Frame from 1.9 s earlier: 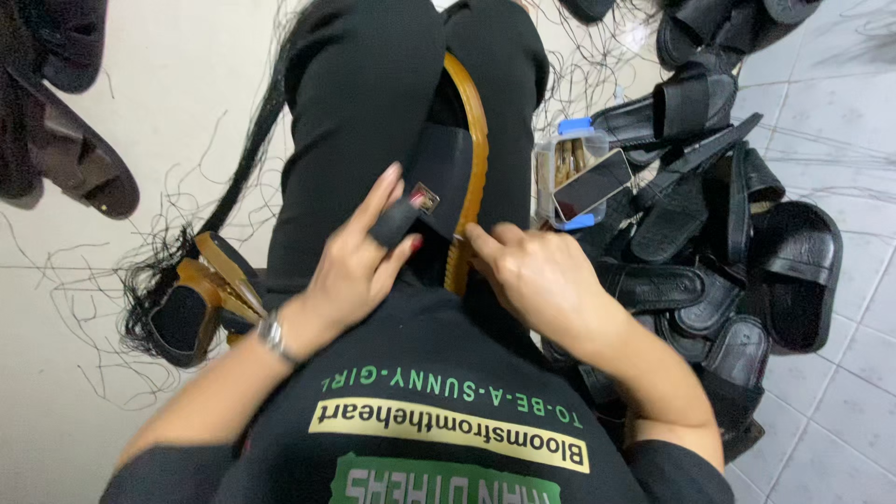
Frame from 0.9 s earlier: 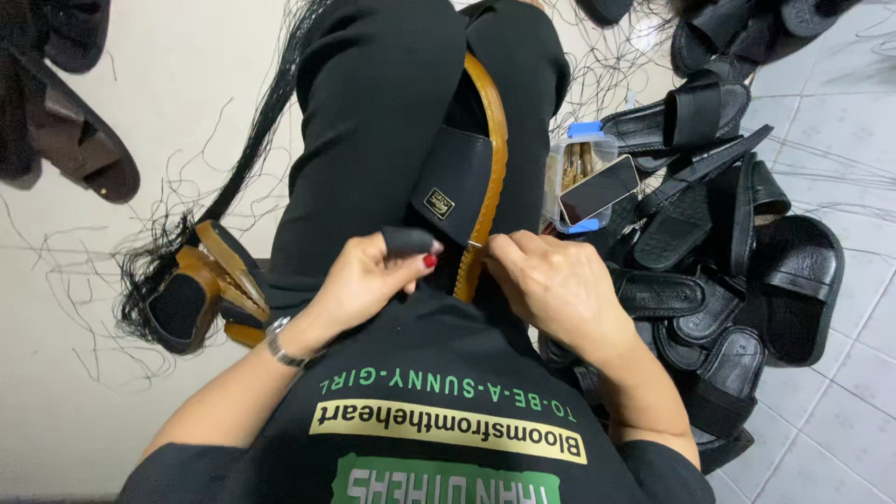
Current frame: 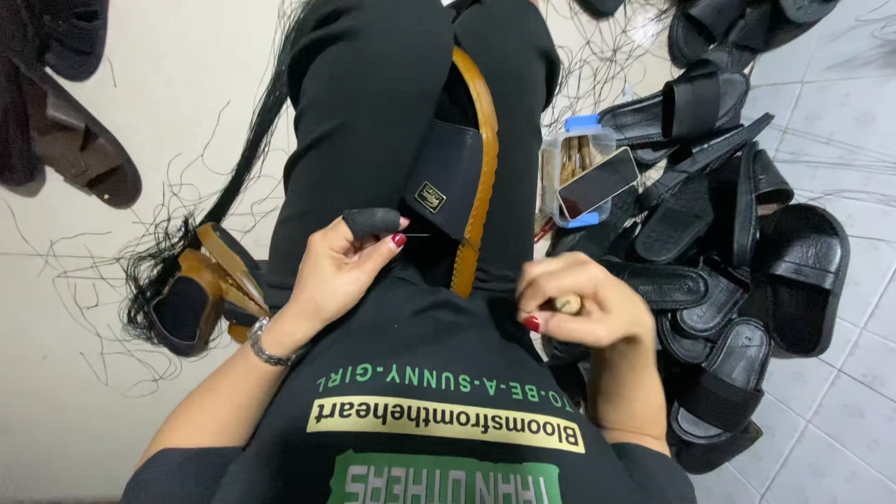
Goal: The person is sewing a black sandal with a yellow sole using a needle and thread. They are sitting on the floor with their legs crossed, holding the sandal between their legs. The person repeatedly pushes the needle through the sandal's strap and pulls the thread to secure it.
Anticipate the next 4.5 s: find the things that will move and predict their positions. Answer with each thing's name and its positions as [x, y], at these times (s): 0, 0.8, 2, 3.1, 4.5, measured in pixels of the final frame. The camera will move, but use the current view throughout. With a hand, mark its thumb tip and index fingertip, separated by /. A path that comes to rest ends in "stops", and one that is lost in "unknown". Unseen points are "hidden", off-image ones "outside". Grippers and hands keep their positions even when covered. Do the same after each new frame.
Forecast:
black sandal with yellow sole: [455, 175] [455, 175] [455, 175] [475, 169] [461, 169]
wooden-handled sewing awl: [564, 304] hidden hidden [530, 245] [487, 229]
black sewing thread: [420, 235] [408, 235] [380, 219] hidden [433, 265]
left hand: [404, 241]/[402, 220] [311, 244]/[299, 215] [296, 216]/[200, 161] [475, 278]/[452, 205] [403, 291]/[410, 282]
right hand: [520, 315]/[521, 317] [870, 316]/[881, 316] [566, 258]/[553, 218] [529, 266]/[498, 223] [498, 249]/[497, 239]

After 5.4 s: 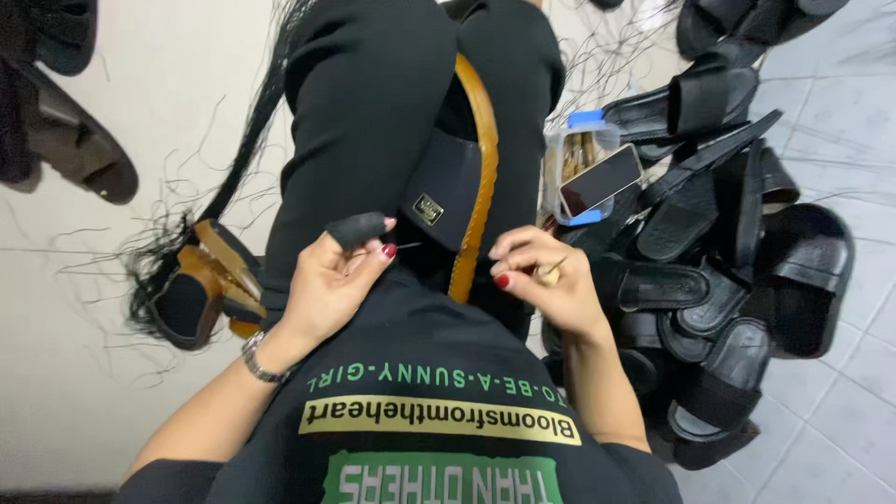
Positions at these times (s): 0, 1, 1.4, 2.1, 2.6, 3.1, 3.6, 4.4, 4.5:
wooden-handled sewing awl: [547, 273] [804, 281] [542, 246] [521, 247] [524, 249] [498, 253] [483, 239] [553, 263] [541, 267]
black sewing thread: [412, 245] [494, 254] [493, 241] [405, 247] [414, 252] [423, 258] [434, 265] [502, 248] [413, 241]
left hand: [395, 252]/[391, 223] [356, 255]/[334, 268] [422, 335]/[444, 310] [306, 274]/[298, 277] [437, 217]/[437, 200] [435, 210]/[443, 206] [398, 298]/[396, 289] [419, 248]/[418, 230] [391, 246]/[387, 223]
right hand: [497, 282]/[499, 274] [767, 252]/[767, 252] [498, 234]/[502, 239] [506, 256]/[494, 221] [522, 264]/[480, 232] [502, 266]/[480, 234] [503, 264]/[485, 246] [578, 292]/[567, 267] [543, 287]/[546, 259]

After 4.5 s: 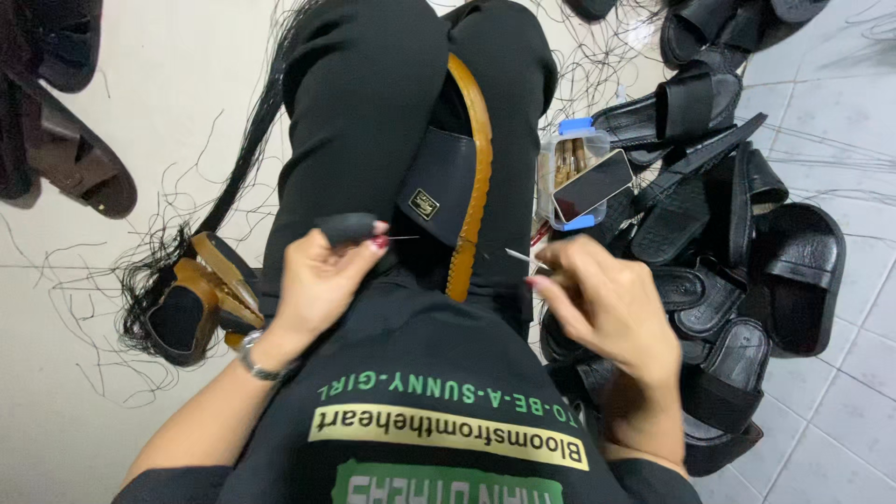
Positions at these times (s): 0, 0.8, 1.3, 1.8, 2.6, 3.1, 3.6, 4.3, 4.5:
wooden-handled sewing awl: [532, 260] [548, 300] [539, 305] [822, 305] [519, 258] [535, 236] [528, 242] [521, 245] [517, 243]
black sewing thread: [406, 238] [491, 255] [478, 271] [516, 248] [469, 247] [365, 234] hidden hidden hidden
left hand: [384, 244]/[381, 222] [390, 251]/[389, 231] [384, 253]/[383, 236] [162, 219]/[159, 194] [392, 272]/[346, 282] [238, 194]/[195, 248] [445, 281]/[449, 171] [466, 273]/[463, 168] [466, 272]/[469, 175]
right hand: [534, 280]/[537, 253] [520, 282]/[514, 281] [498, 301]/[491, 305] [895, 310]/[888, 323] [479, 242]/[483, 249] [519, 239]/[523, 211] [523, 260]/[486, 225] [531, 276]/[493, 223] [513, 262]/[487, 234]

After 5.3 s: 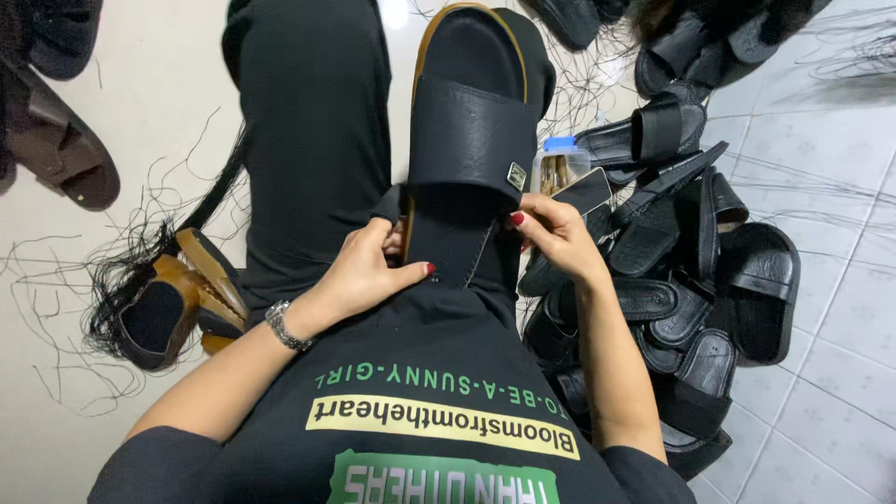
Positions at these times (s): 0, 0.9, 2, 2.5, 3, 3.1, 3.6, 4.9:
black sandal with yellow sole: [469, 143] [440, 187] [437, 177] [437, 177] [437, 177] [437, 177] [437, 177] [448, 173]
wooden-handled sewing awl: [529, 224] [488, 237] [517, 246] [496, 262] [808, 325] [759, 264] [523, 250] [510, 230]
black sewing thread: [473, 259] [423, 258] [457, 244] [423, 251] [487, 254] [482, 249] [477, 226] hidden
left hand: [419, 268]/[402, 239] [403, 260]/[396, 247] [370, 251]/[365, 234] [377, 244]/[363, 221] [251, 221]/[233, 250] [345, 237]/[335, 250] [404, 294]/[406, 283] [446, 274]/[438, 149]
right hand: [515, 220]/[504, 209] [495, 247]/[480, 234] [475, 259]/[473, 250] [498, 249]/[487, 232] [828, 302]/[811, 320] [716, 245]/[704, 239] [488, 221]/[487, 229] [507, 250]/[470, 216]

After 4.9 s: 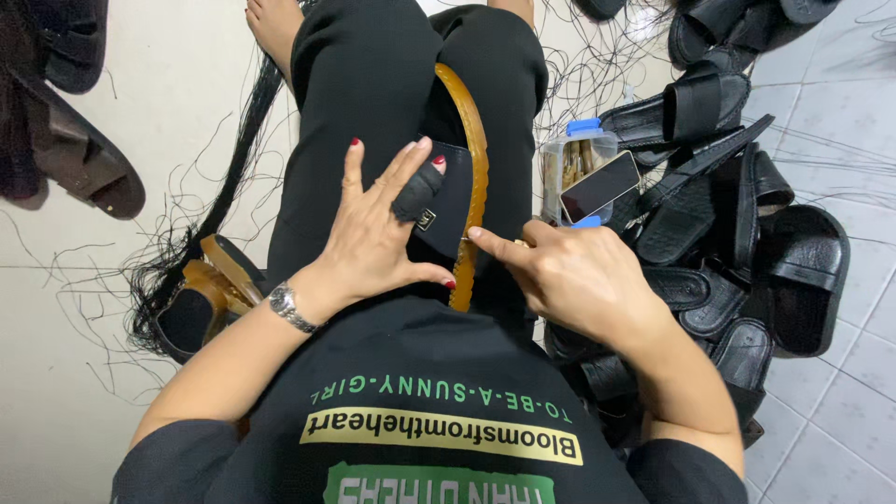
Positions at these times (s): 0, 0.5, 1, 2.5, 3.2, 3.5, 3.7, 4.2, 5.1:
wooden-handled sewing awl: [517, 245] [497, 245] hidden [675, 249] [532, 259] [510, 259] [499, 264] [518, 233] [527, 240]
black sewing thread: hidden hidden [441, 253] [497, 243] [475, 252] [459, 251] [449, 253] [372, 234] hidden
left hand: [454, 286]/[438, 162] [459, 275]/[436, 178] [406, 273]/[417, 258] [314, 241]/[307, 226] [401, 306]/[428, 264] [392, 291]/[353, 312] [399, 314]/[356, 336] [274, 204]/[219, 183] [451, 285]/[427, 159]
right hand: [514, 265]/[474, 231] [504, 263]/[479, 229] [497, 256]/[483, 250] [642, 232]/[626, 229] [488, 251]/[487, 246] [471, 242]/[472, 249] [462, 245]/[463, 259] [531, 261]/[509, 227] [524, 260]/[483, 223]

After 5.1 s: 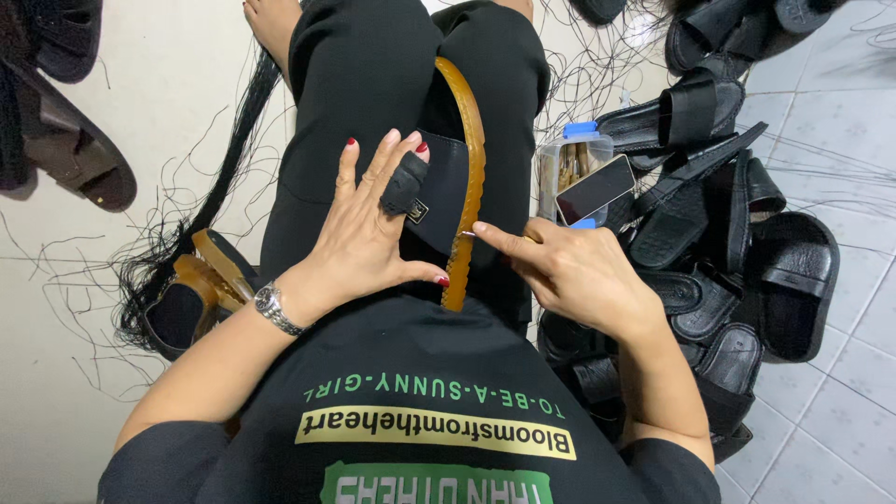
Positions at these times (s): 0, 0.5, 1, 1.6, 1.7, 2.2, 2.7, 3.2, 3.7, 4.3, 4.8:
black sandal with yellow sole: [447, 182] [450, 182] [444, 169] [442, 165] [433, 182] [432, 193] [446, 206] [438, 199] stops
wooden-handled sewing awl: [521, 241] [509, 245] [499, 220] [492, 210] [477, 219] [469, 234] [513, 269] [545, 277] [629, 247] [529, 267] [528, 255]
black sewing thread: hidden hidden hidden [403, 234] [398, 240] [423, 241] [417, 257] [470, 266] [487, 256] [477, 255] [477, 239]
left hand: [444, 284]/[424, 157] [457, 281]/[457, 171] [442, 257]/[400, 206] [370, 260]/[372, 246] [360, 272]/[362, 261] [403, 253]/[401, 236] [399, 259]/[395, 243] [352, 248]/[346, 223] [299, 244]/[291, 231] [386, 298]/[369, 291] [395, 278]/[365, 267]
right hand: [517, 260]/[478, 223] [515, 267]/[481, 226] [504, 236]/[489, 209] [510, 227]/[495, 210] [493, 231]/[481, 215] [485, 246]/[478, 236] [524, 281]/[494, 260] [492, 285]/[492, 281] [579, 232]/[590, 212] [500, 251]/[498, 223] [490, 238]/[493, 247]

